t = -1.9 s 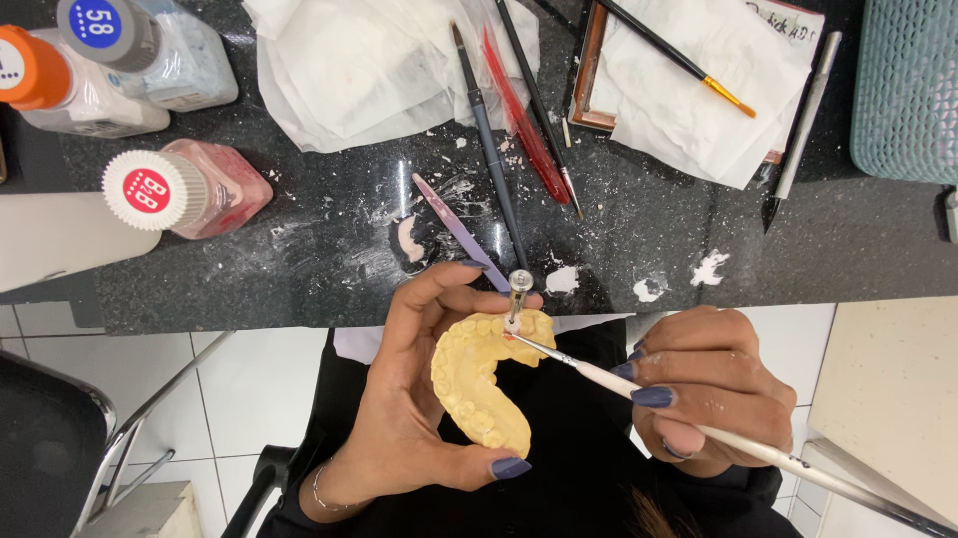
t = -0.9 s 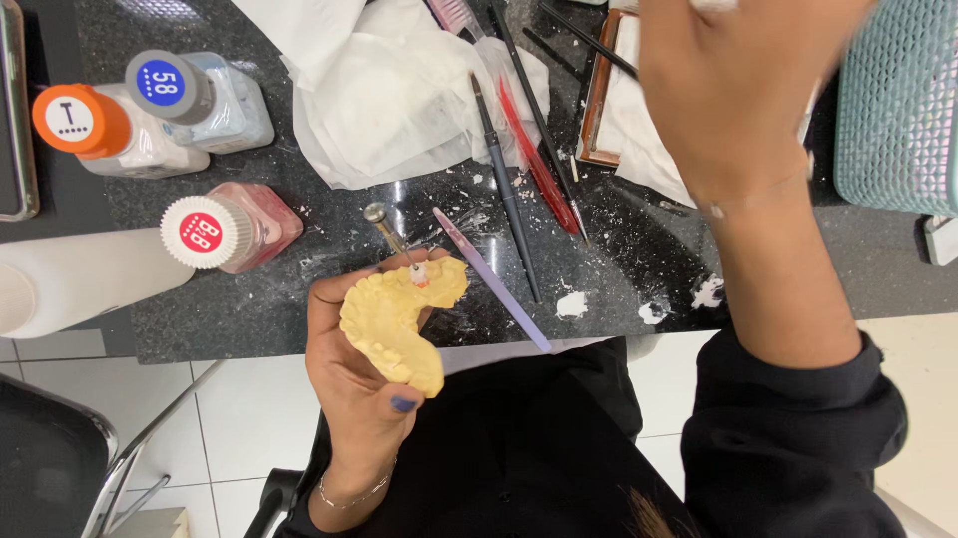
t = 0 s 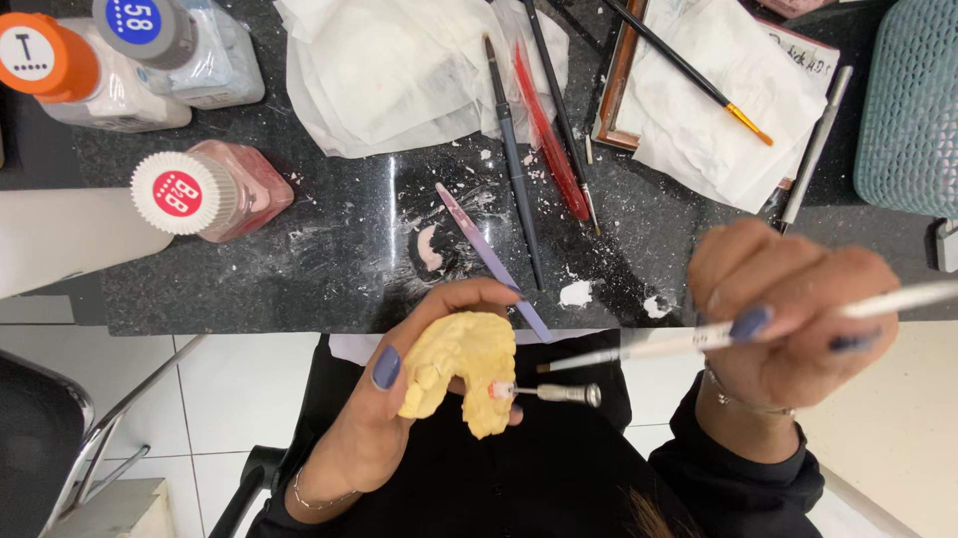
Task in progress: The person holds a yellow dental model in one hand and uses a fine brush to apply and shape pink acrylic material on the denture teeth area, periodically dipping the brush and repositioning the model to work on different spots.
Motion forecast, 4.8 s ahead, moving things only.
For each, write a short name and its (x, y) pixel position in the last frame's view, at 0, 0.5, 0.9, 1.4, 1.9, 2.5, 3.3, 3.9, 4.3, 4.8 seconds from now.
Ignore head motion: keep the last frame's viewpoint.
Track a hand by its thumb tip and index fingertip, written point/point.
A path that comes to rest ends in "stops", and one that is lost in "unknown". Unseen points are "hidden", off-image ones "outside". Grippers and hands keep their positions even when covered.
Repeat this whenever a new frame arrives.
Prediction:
yellow dental model: (464, 359) (483, 378) (487, 378) (469, 364) (351, 346) (369, 347) (451, 378) (457, 387) stops
white-handled fine brush: (756, 329) (735, 418) (729, 444) (783, 372) (594, 316) (621, 288) (718, 437) (722, 463) stops
small metal screwdriver: (558, 393) (570, 419) (573, 421) (559, 392) (452, 371) (469, 371) (546, 398) (547, 405) stops
left hand: (393, 344)/(507, 303) (421, 364)/(530, 327) (442, 377)/(532, 323) (414, 377)/(483, 288) (274, 379)/(366, 290) (298, 374)/(381, 284) (440, 412)/(468, 313) (463, 420)/(474, 319) (478, 425)/(483, 324) (476, 421)/(479, 324)
right hand: (834, 345)/(757, 325) (769, 450)/(687, 404) (755, 477)/(680, 421) (815, 403)/(755, 359) (580, 307)/(569, 294) (622, 288)/(600, 277) (688, 431)/(680, 408) (694, 455)/(698, 429) (685, 447)/(685, 424) (689, 453)/(688, 427)

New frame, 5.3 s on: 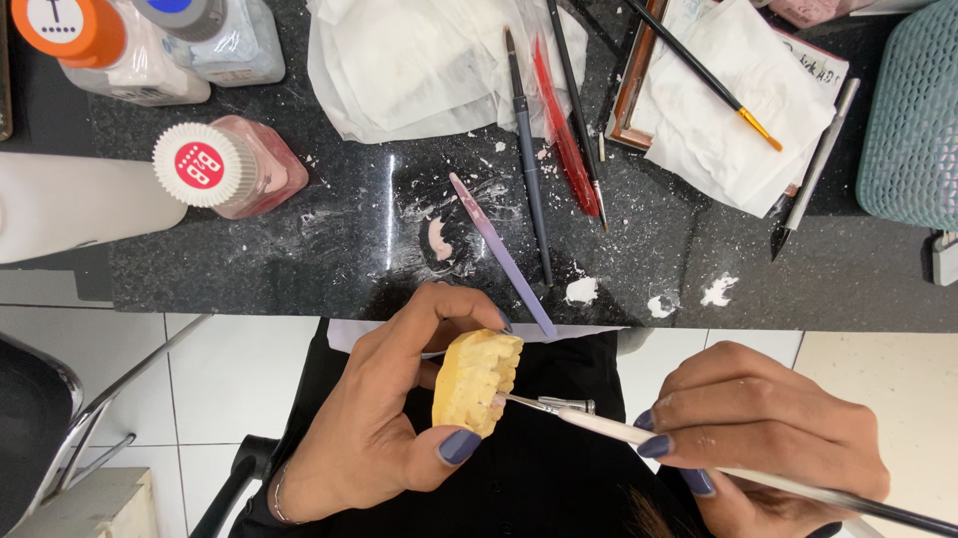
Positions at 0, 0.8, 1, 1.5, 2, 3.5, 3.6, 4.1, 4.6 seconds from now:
yellow dental model: (474, 381) (477, 378) (478, 377) (480, 378) (463, 352) stops
white-handled fine brush: (721, 463) (721, 463) (721, 469) (721, 471) (709, 445) (704, 455) stops
small metal screwdriver: (560, 403) (560, 402) (556, 400) (554, 399) (543, 369) stops
left hand: (493, 415)/(492, 322) (485, 417)/(492, 324) (487, 418)/(492, 323) (490, 420)/(493, 320) (473, 392)/(474, 294) (490, 379)/(477, 293) stops
right hand: (676, 454)/(678, 430) (674, 451)/(674, 429) (671, 455)/(670, 435) (663, 459)/(663, 434) (661, 433)/(662, 411) (652, 444)/(653, 424) stops

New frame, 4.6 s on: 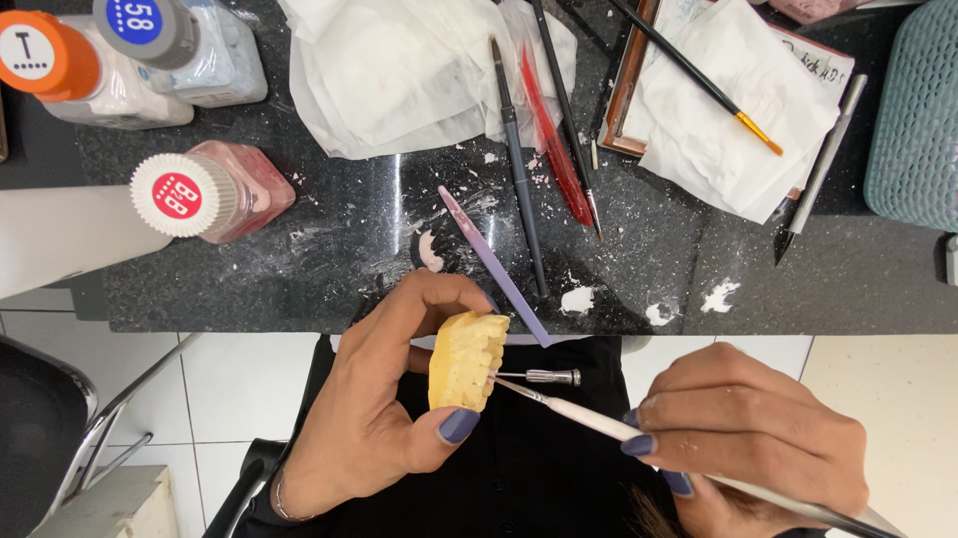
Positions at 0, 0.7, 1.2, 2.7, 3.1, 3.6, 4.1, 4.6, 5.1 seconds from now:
yellow dental model: (465, 360) (460, 364) (460, 366) (400, 287) (382, 314) (361, 322) (319, 296) (325, 289) (328, 281)
white-handled fine brush: (707, 469) (712, 472) (711, 462) hidden (586, 180) (756, 342) (609, 323) (617, 300) (594, 303)
small metal screwdriver: (545, 375) (544, 375) (545, 379) (502, 264) (451, 232) (426, 230) (378, 203) (382, 196) (383, 189)
left hand: (486, 393)/(477, 302) (480, 386)/(471, 298) (479, 392)/(472, 301) (333, 347)/(383, 227) (392, 415)/(328, 254) (374, 434)/(308, 276) (341, 389)/(254, 257) (331, 380)/(271, 254) (335, 364)/(273, 247)
right hand: (652, 452)/(653, 432) (665, 457)/(673, 443) (661, 449)/(664, 426) unknown

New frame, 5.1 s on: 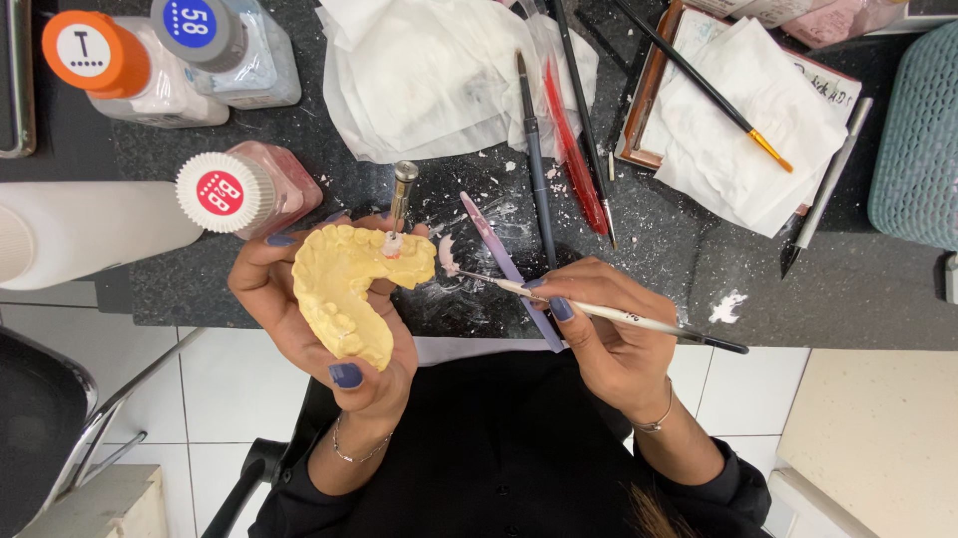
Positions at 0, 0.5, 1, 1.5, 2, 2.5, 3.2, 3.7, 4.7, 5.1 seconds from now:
yellow dental model: (344, 281) (380, 316) (462, 381) (481, 380) (491, 368) (494, 364) (492, 375) (502, 383) stops
white-handled fine brush: (602, 311) (658, 347) (704, 401) (738, 380) (747, 383) (732, 395) (747, 421) (750, 429) (747, 437) (746, 437)
small metal screwdriver: (401, 193) (439, 223) (554, 293) (593, 334) (593, 363) (593, 366) (591, 381) (596, 386) (587, 387) (584, 388)
left hand: (352, 362)/(290, 246) (392, 414)/(322, 264) (474, 483)/(412, 290) (486, 455)/(464, 282) (490, 403)/(494, 277) (483, 392)/(503, 277) (485, 401)/(502, 286) (526, 414)/(514, 292) (515, 411)/(506, 294) (513, 411)/(507, 294)
right hand: (554, 305)/(542, 286) (656, 350)/(642, 329) (673, 396)/(675, 379) (691, 387)/(686, 367) (714, 395)/(702, 369) (702, 407)/(683, 386) (717, 426)/(702, 403) (695, 424)/(681, 401) (695, 430)/(675, 408) (687, 428)/(669, 406)

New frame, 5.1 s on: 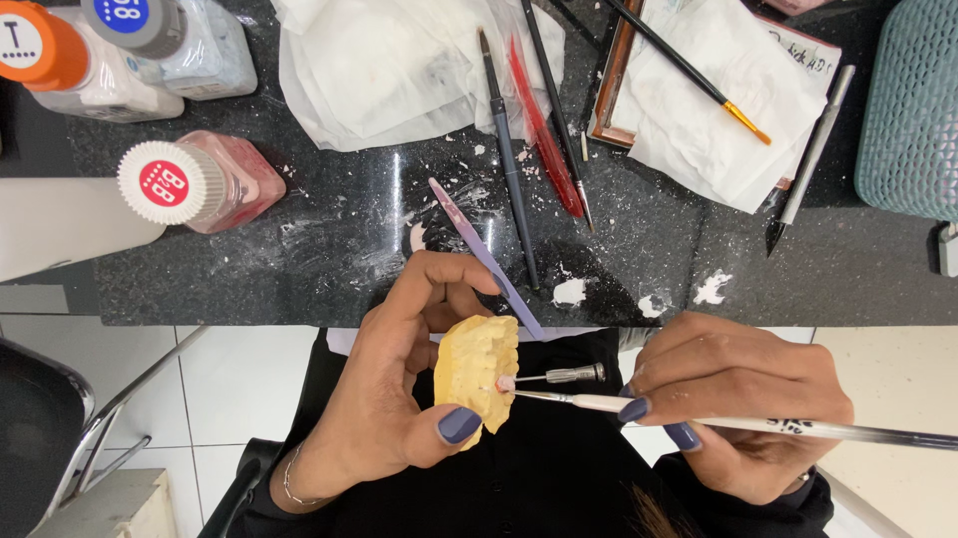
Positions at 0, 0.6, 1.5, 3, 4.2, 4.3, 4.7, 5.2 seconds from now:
yellow dental model: (476, 374) (481, 373) (479, 373) (452, 287) (439, 282) (430, 287) (400, 253) (376, 204)
white-handled fine brush: (733, 420) (733, 425) (732, 427) (652, 251) (658, 266) (649, 283) (621, 318) (589, 342)
small metal screwdriver: (566, 375) (569, 378) (567, 379) (544, 259) (580, 136) stops
left hand: (489, 400)/(489, 284) (496, 400)/(495, 289) (495, 403)/(494, 295) (410, 318)/(456, 225) (405, 318)/(406, 264) (394, 323)/(391, 271) (312, 256)/(379, 215) (308, 215)/(351, 142)
right hand: (674, 413)/(655, 391) (674, 414)/(654, 395) (671, 417)/(651, 397) (584, 338)/(634, 249) (625, 247)/(629, 204) (613, 280)/(610, 234) (571, 294)/(565, 276) (537, 314)/(529, 302)

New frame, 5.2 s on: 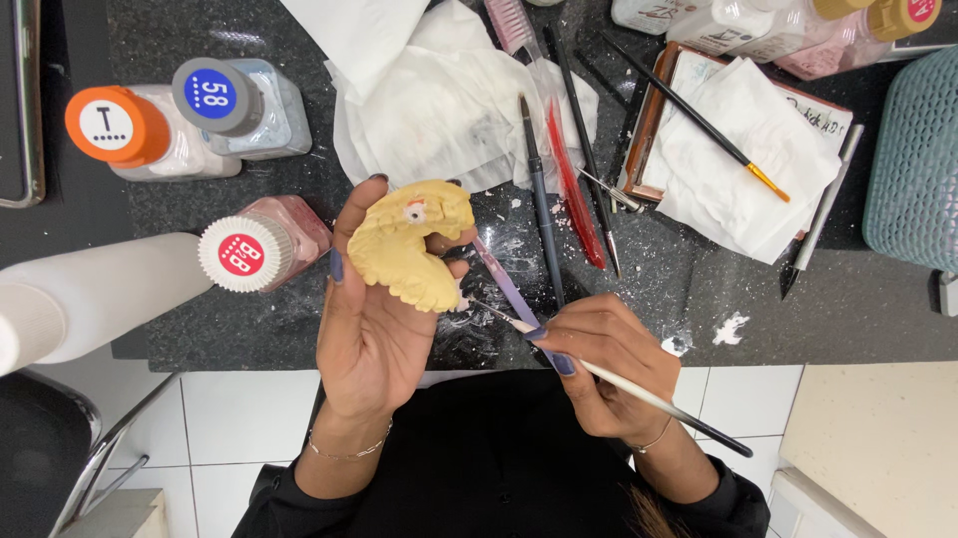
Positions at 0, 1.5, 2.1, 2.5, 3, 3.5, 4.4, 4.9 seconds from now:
yellow dental model: (404, 242) (380, 268) (387, 255) (388, 250) (382, 248) (373, 234) (365, 226) (373, 231)
white-handled fine brush: (608, 375) (540, 325) (920, 105) (730, 88) (609, 341) (571, 350) (542, 363) (563, 361)
purple spatula: (509, 291) (496, 281) outside (640, 192) (538, 284) (502, 298) (480, 312) (502, 306)
left hand: (341, 256)/(379, 181) (312, 272)/(368, 217) (323, 254)/(374, 204) (328, 247)/(378, 200) (319, 244)/(369, 197) (313, 225)/(367, 178) (304, 216)/(357, 167) (313, 218)/(366, 179)
right hand: (557, 347)/(548, 335) (526, 360)/(529, 333) (827, 111)/(849, 111) outside (582, 336)/(588, 345) (556, 358)/(558, 363) (523, 357)/(530, 370) (548, 361)/(553, 371)

